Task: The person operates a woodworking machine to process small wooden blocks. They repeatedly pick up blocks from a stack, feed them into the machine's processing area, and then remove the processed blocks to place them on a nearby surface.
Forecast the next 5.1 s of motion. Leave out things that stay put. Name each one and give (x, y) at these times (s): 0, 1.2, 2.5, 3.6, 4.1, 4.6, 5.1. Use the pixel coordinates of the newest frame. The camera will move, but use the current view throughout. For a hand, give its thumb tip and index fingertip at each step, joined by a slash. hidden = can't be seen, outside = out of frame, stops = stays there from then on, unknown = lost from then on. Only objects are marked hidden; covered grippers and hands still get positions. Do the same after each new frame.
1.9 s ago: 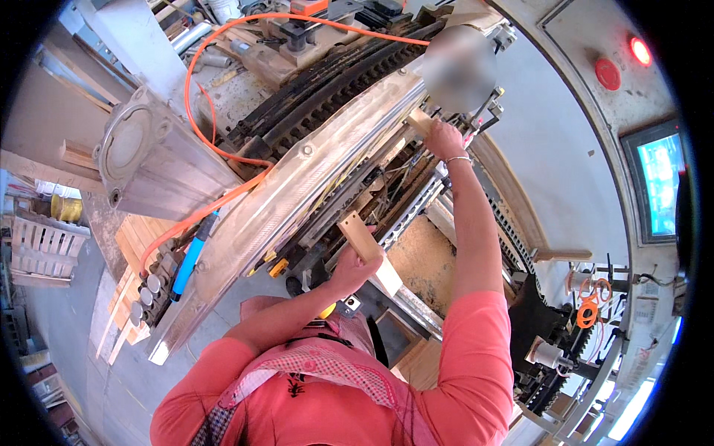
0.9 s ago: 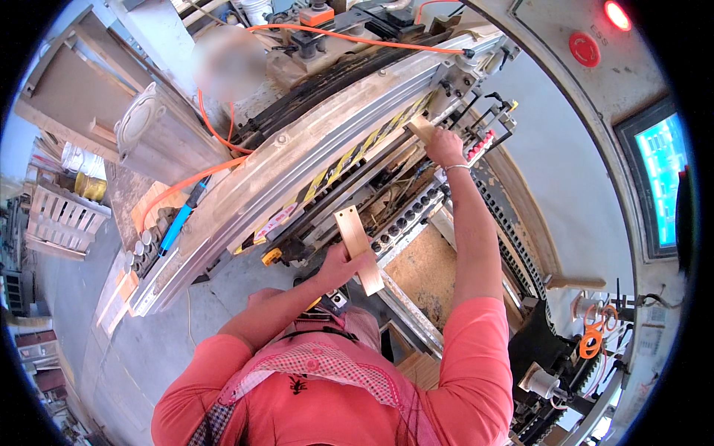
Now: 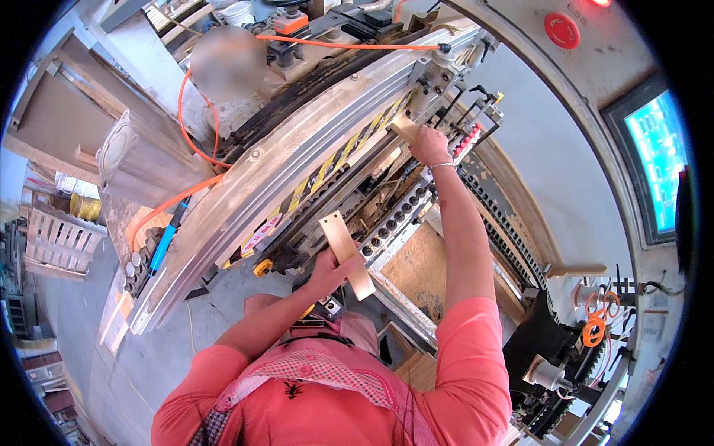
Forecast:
small wooden block: (347, 255) (345, 255) (351, 257) (168, 308) (158, 251) hidden hidden
small wooden block: (409, 132) (403, 134) (404, 135) (411, 148) stops
left hand: (354, 259)/(357, 246) (355, 259)/(356, 246) (362, 262)/(362, 251) (166, 313)/(162, 305) (154, 255)/(156, 251) (152, 257)/(153, 253) (221, 300)/(223, 294)
right hand: (413, 145)/(422, 135) (407, 146)/(412, 142) (411, 150)/(415, 144) (394, 199)/(404, 183) (353, 294)/(356, 284) (336, 330)/(342, 322) (451, 407)/(453, 406)

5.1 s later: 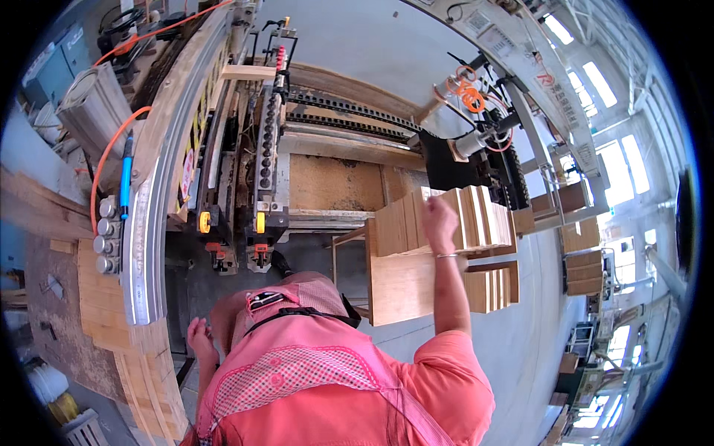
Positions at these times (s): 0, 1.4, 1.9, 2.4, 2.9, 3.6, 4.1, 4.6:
small wooden block: (249, 72) (249, 72) (238, 79) (257, 144) (262, 167) (258, 165) stops
small wooden block: (428, 214) (278, 82) (242, 75) (265, 139) (241, 77) (238, 79) stops
left hand: (201, 323)/(198, 318) (247, 213)/(247, 207) (247, 208)/(245, 201) (279, 155)/(271, 147) (279, 178)/(269, 169) (274, 178)/(264, 166) stops
right hand: (429, 203)/(430, 203) (292, 92)/(297, 80) (256, 84)/(259, 76) (288, 150)/(281, 141) (255, 82)/(257, 77) (246, 87)/(254, 78) (252, 84)/(253, 81) (246, 87)/(249, 81)

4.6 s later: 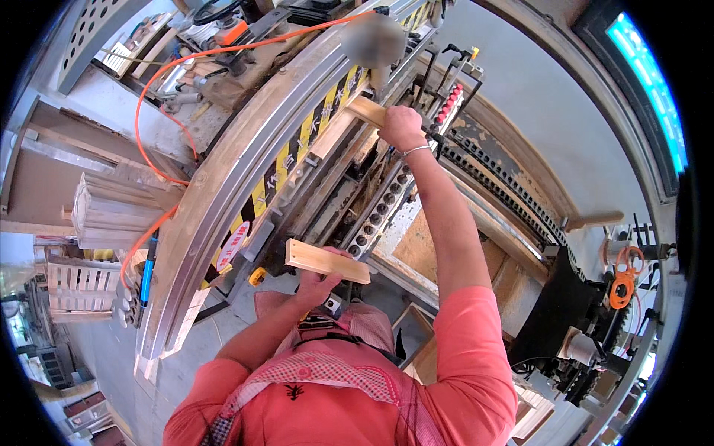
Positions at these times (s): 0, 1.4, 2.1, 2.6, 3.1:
left hand: (343, 274)/(340, 253) (342, 274)/(339, 254) (343, 276)/(340, 254) (348, 275)/(348, 257) (359, 266)/(356, 250)

